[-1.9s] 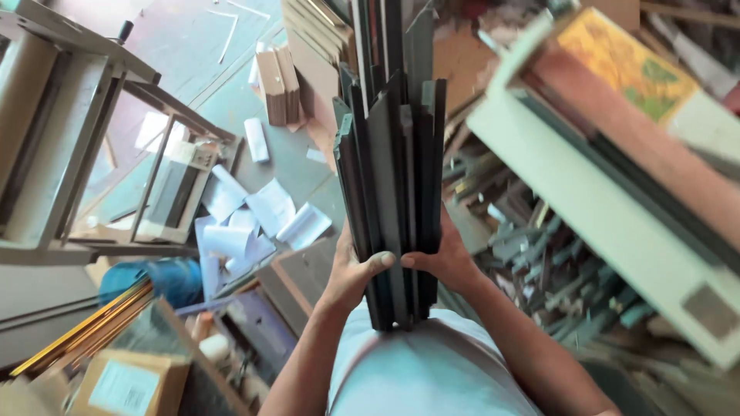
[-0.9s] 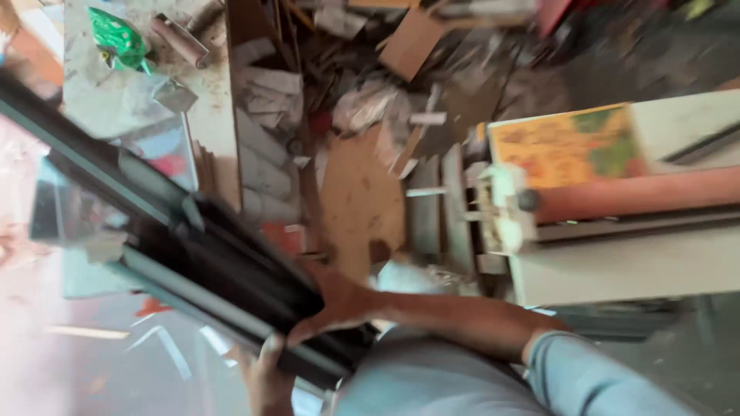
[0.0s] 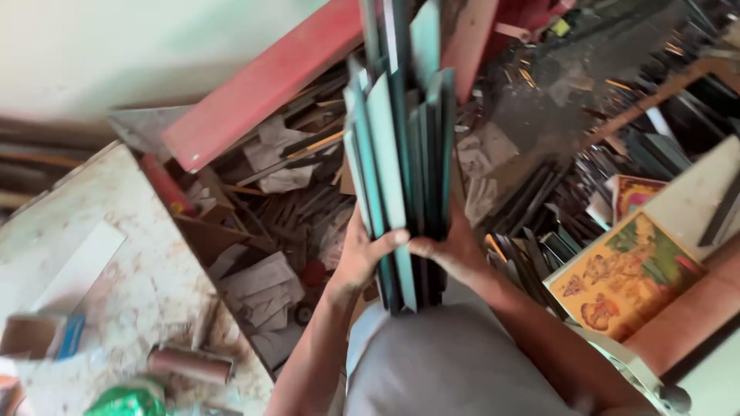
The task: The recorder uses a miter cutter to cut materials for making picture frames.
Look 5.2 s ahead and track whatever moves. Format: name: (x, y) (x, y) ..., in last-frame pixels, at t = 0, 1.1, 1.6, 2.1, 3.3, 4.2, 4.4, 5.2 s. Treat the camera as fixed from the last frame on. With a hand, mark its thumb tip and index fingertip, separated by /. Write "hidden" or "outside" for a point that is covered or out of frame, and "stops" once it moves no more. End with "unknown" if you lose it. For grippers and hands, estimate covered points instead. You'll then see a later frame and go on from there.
bundle of long black frame mouldings: (401, 162) outside outside outside outside outside outside hidden
left hand: (406, 234)/(389, 188) outside outside outside outside outside outside outside
right hand: (415, 247)/(425, 185) outside outside outside outside outside outside outside

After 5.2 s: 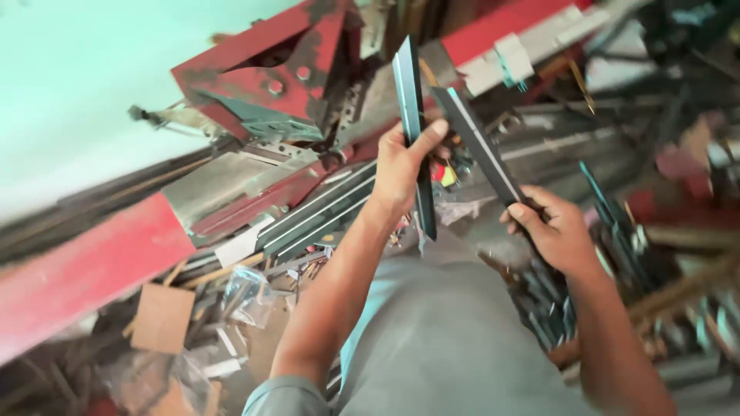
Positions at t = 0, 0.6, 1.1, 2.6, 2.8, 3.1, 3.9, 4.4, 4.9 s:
black moulding strip with white line: (488, 159) (495, 69) (418, 98) (400, 111) (398, 111) (398, 108) (403, 106) (398, 106) (403, 101)
black moulding strip with white line: (415, 139) (352, 198) (373, 218) (374, 213) (375, 214) (378, 216) (429, 201) (436, 196) (445, 202)
left hand: (439, 123)/(442, 117) (372, 196)/(372, 201) (390, 206)/(384, 202) (391, 187)/(386, 197) (391, 205)/(385, 199) (387, 203)/(380, 194) (436, 185)/(434, 183) (437, 186)/(437, 185) (469, 177)/(449, 185)
right hand: (516, 206)/(509, 192) (525, 56)/(527, 53) (404, 98)/(401, 94) (400, 101)/(407, 92) (407, 96)/(411, 88) (412, 98)/(418, 93) (412, 99)/(419, 89) (411, 98)/(420, 85) (414, 85)/(424, 79)

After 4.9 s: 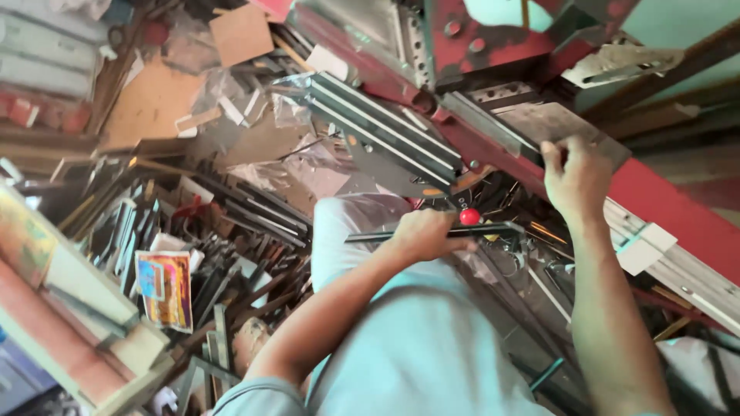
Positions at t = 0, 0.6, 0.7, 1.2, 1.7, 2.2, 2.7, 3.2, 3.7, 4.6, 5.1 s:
black moulding strip with white line: (520, 143) (401, 113) (388, 114) (360, 127) (360, 127) hidden hidden hidden hidden hidden hidden
black moulding strip with white line: (428, 233) (336, 219) (331, 215) (317, 201) (357, 204) (395, 242) (421, 250) (540, 270) (534, 262) (519, 148) (518, 147)
left hand: (462, 247)/(447, 231) (346, 204)/(354, 195) (340, 194)/(350, 188) (330, 184)/(347, 171) (364, 208)/(376, 190) (436, 247)/(434, 240) (456, 267)/(454, 265) (475, 248)/(453, 237) (439, 204)/(444, 201) (458, 242)/(470, 233) (461, 228)/(472, 224)
right hand: (543, 146)/(556, 155) (420, 149)/(439, 142) (407, 142)/(421, 139) (335, 170)/(351, 169) (444, 238)/(427, 242) (452, 244)/(455, 229) (465, 255)/(479, 252) (572, 244)/(576, 259) (513, 239)/(531, 250) (521, 146)/(526, 147) (530, 147)/(537, 151)

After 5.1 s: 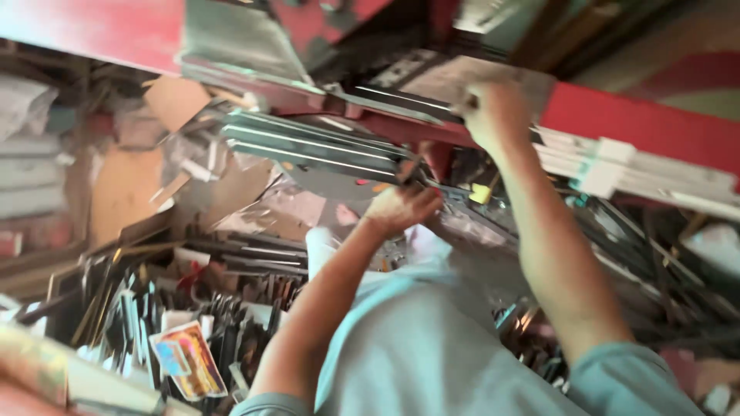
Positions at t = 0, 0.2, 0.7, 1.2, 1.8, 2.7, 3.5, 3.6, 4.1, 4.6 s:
black moulding strip with white line: (445, 110) (442, 112) (448, 112) (446, 108) (368, 155) (271, 214) (281, 221) (282, 220) (292, 229) (275, 233)
bunch of short mitred black frame pieces: (316, 147) (316, 147) (316, 147) (316, 147) (316, 147) (316, 147) (316, 147) (316, 147) (309, 132) (309, 140)
left hand: (424, 209)/(432, 201) (425, 205)/(427, 201) (429, 210)/(426, 209) (428, 209)/(434, 201) (263, 187)/(291, 184) (266, 195)/(270, 190) (264, 195)/(272, 190) (269, 194)/(278, 193) (276, 209)/(279, 203) (258, 206)/(265, 204)
right hand: (456, 106)/(465, 107) (454, 111)/(468, 111) (455, 109)/(468, 109) (456, 110)/(478, 109) (335, 182)/(324, 150) (297, 190)/(279, 162) (307, 219)/(292, 193) (288, 237)/(274, 206) (310, 177)/(286, 139) (309, 176)/(303, 156)

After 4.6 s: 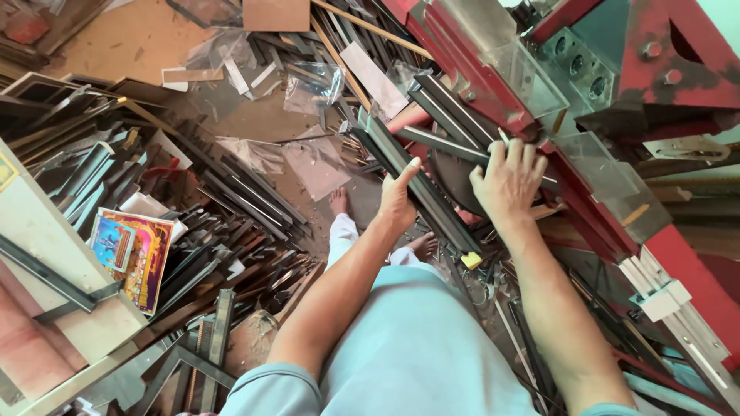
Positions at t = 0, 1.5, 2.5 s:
bunch of short mitred black frame pieces: (468, 136) outside outside
left hand: (417, 163)/(413, 165) outside outside
right hand: (478, 168)/(495, 150) (128, 33)/outside outside

